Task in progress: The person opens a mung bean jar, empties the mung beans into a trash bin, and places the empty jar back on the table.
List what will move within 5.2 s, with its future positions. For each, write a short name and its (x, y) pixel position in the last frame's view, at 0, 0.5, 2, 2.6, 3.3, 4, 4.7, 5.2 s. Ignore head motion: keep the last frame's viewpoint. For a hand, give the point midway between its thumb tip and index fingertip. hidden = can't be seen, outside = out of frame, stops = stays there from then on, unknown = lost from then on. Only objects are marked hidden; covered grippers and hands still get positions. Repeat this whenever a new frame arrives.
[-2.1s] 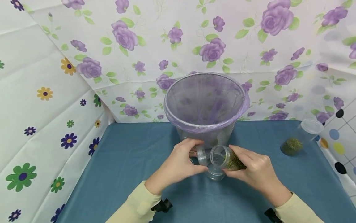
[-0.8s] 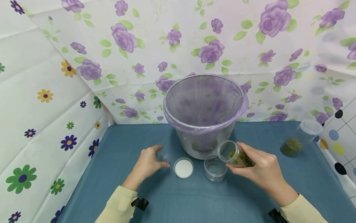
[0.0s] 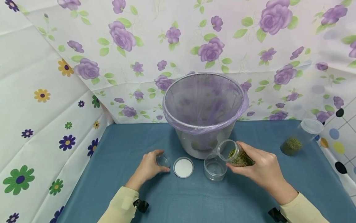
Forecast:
clear plastic mung bean jar: (236, 154) (236, 153) (261, 129) (272, 101) (265, 81) (254, 83) (250, 88) (249, 88)
left hand: (165, 158) (164, 164) (161, 100) (166, 102) stops
right hand: (229, 153) (229, 153) (252, 130) (265, 112) (257, 88) (249, 86) (245, 89) (245, 88)

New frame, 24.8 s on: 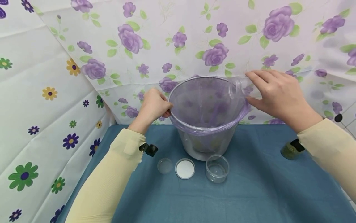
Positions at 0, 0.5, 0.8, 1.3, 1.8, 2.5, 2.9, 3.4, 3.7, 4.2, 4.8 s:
clear plastic mung bean jar: (245, 89) (259, 86) (270, 97) (267, 133) (247, 159) (243, 162) stops
left hand: (170, 108) (170, 108) (170, 108) (170, 107) (170, 107) (170, 107) (171, 107) (165, 102) (157, 110) (170, 147) (178, 161)
right hand: (243, 87) (254, 89) (260, 99) (257, 130) (240, 156) (236, 159) (237, 158) (252, 151) (262, 149) (264, 152) (288, 143)

